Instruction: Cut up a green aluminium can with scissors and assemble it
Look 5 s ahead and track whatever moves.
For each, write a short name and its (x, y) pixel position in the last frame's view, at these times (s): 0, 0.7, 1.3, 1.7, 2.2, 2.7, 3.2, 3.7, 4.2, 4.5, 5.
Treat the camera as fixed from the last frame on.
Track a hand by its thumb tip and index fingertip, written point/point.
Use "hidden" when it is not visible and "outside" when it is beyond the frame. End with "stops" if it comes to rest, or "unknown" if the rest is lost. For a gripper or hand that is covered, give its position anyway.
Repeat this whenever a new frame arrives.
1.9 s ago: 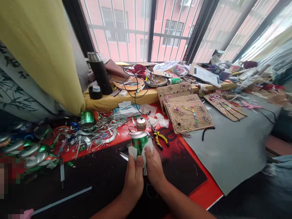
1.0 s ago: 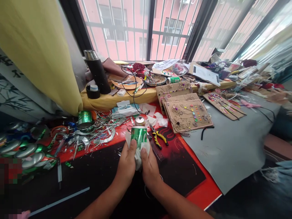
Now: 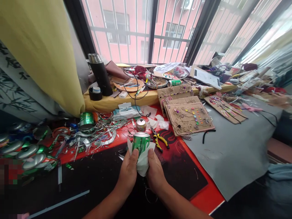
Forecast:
green aluminium can: (141, 146) (142, 152) (142, 155) (144, 159) (142, 164) (142, 161) (133, 165) (135, 165) (136, 167) (137, 168) (133, 167)
white wet wipe: (142, 161) (134, 155) (148, 154) (151, 152) (145, 153) (144, 154) (138, 152) (140, 152) (144, 161) (145, 158) (143, 166)
left hand: (136, 147)/(141, 142) (147, 158)/(139, 145) (143, 158)/(141, 147) (148, 164)/(142, 147) (138, 167)/(137, 140) (130, 157)/(142, 140) (136, 174)/(135, 137) (134, 169)/(134, 133) (130, 161)/(147, 147) (132, 166)/(136, 141) (133, 168)/(131, 139)
right hand: (151, 147)/(137, 144) (154, 145)/(138, 144) (150, 148)/(144, 136) (158, 146)/(144, 138) (149, 144)/(137, 140) (145, 139)/(135, 144) (141, 144)/(129, 149) (142, 147)/(131, 141) (140, 144)/(131, 149) (137, 145)/(131, 150) (137, 152)/(129, 149)

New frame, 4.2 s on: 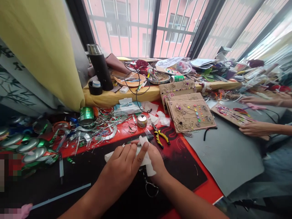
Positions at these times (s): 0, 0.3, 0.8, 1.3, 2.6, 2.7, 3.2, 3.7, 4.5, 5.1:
green aluminium can: (137, 163) (138, 163) (134, 162) (130, 162) (132, 154) (131, 154) (134, 160) (132, 153) (134, 152) (135, 151)
white wet wipe: (145, 157) (146, 154) (144, 162) (141, 163) (140, 147) (140, 147) (141, 151) (140, 145) (136, 146) (137, 150)
left hand: (131, 157)/(149, 144) (133, 161)/(137, 137) (134, 163)/(132, 135) (126, 161)/(133, 134) (134, 148)/(132, 138) (125, 142)/(129, 135) (123, 152)/(130, 144) (128, 147)/(133, 142) (128, 150)/(128, 138) (132, 160)/(131, 141)
right hand: (141, 140)/(132, 144) (139, 141)/(131, 145) (138, 148)/(130, 145) (136, 156)/(129, 148) (143, 137)/(131, 134) (140, 139)/(131, 131) (147, 137)/(130, 134) (140, 138)/(131, 137) (131, 144)/(133, 130) (136, 143)/(139, 127)

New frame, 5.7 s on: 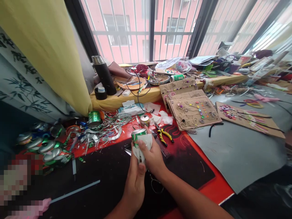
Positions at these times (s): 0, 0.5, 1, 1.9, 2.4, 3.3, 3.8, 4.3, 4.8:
green aluminium can: (139, 145) (137, 146) (137, 148) (140, 152) (137, 153) (136, 152) (138, 154) (137, 148) (138, 147)
white wet wipe: (143, 145) (140, 148) (143, 157) (146, 151) (142, 153) (144, 146) (146, 143) (144, 146) (145, 146)
left hand: (140, 157)/(138, 141) (137, 150)/(135, 139) (131, 145)/(138, 141) (139, 149)/(139, 139) (135, 148)/(137, 140) (135, 145)/(128, 134) (135, 145)/(131, 135) (131, 142)/(128, 134) (133, 141)/(131, 131)
right hand: (138, 139)/(144, 125) (138, 142)/(142, 126) (145, 135)/(134, 132) (149, 135)/(137, 131) (144, 139)/(135, 133) (140, 140)/(135, 132) (145, 137)/(134, 133) (143, 139)/(133, 137) (145, 139)/(134, 134)

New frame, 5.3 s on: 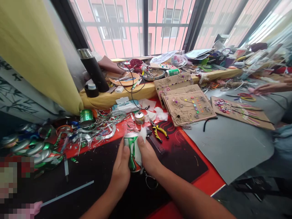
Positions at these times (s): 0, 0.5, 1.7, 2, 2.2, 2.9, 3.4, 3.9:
green aluminium can: (133, 153) (133, 153) (132, 146) (134, 156) (130, 144) (130, 152) (134, 157) (133, 157)
left hand: (125, 145)/(126, 135) (125, 144)/(128, 135) (128, 140)/(124, 130) (129, 150)/(124, 137) (123, 141)/(121, 131) (124, 149)/(122, 137) (131, 150)/(127, 140) (128, 145)/(126, 138)

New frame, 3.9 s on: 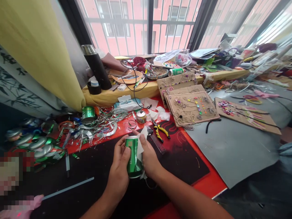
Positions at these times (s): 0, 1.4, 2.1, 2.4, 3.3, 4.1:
green aluminium can: (134, 156) (125, 181) (122, 150) (125, 155) (110, 153) (134, 136)
white wet wipe: hidden (148, 153) (141, 142) (142, 139) (148, 98) (155, 101)
left hand: (129, 144)/(127, 137) (127, 156)/(135, 153) (117, 137)/(121, 132) (121, 140)/(122, 133) (107, 137)/(110, 133) (129, 122)/(131, 118)

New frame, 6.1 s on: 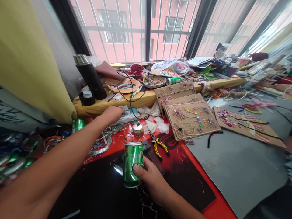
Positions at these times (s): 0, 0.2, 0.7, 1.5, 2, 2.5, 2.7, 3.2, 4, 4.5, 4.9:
green aluminium can: (133, 164) (133, 164) (133, 166) (134, 164) (134, 169) (135, 165) (134, 164) (115, 162) (113, 168) (120, 171) (125, 184)
white wet wipe: hidden hidden (124, 111) (107, 116) (115, 164) (124, 175) (124, 171) (103, 163) (130, 177) (124, 184) (140, 187)
left hand: (122, 115)/(122, 116) (122, 115)/(121, 117) (120, 112)/(120, 112) (96, 113)/(94, 113) (112, 155)/(111, 153) (132, 170)/(124, 154) (130, 167)/(128, 154) (120, 159)/(119, 151) (112, 161)/(117, 155) (125, 168)/(124, 158) (123, 177)/(126, 161)
right hand: (134, 165)/(127, 159) (133, 166)/(127, 160) (133, 168)/(126, 162) (134, 167)/(129, 162) (133, 172)/(127, 160) (131, 171)/(128, 157) (128, 172)/(129, 153) (116, 194)/(124, 151) (131, 168)/(129, 165) (129, 172)/(123, 171) (134, 166)/(136, 162)

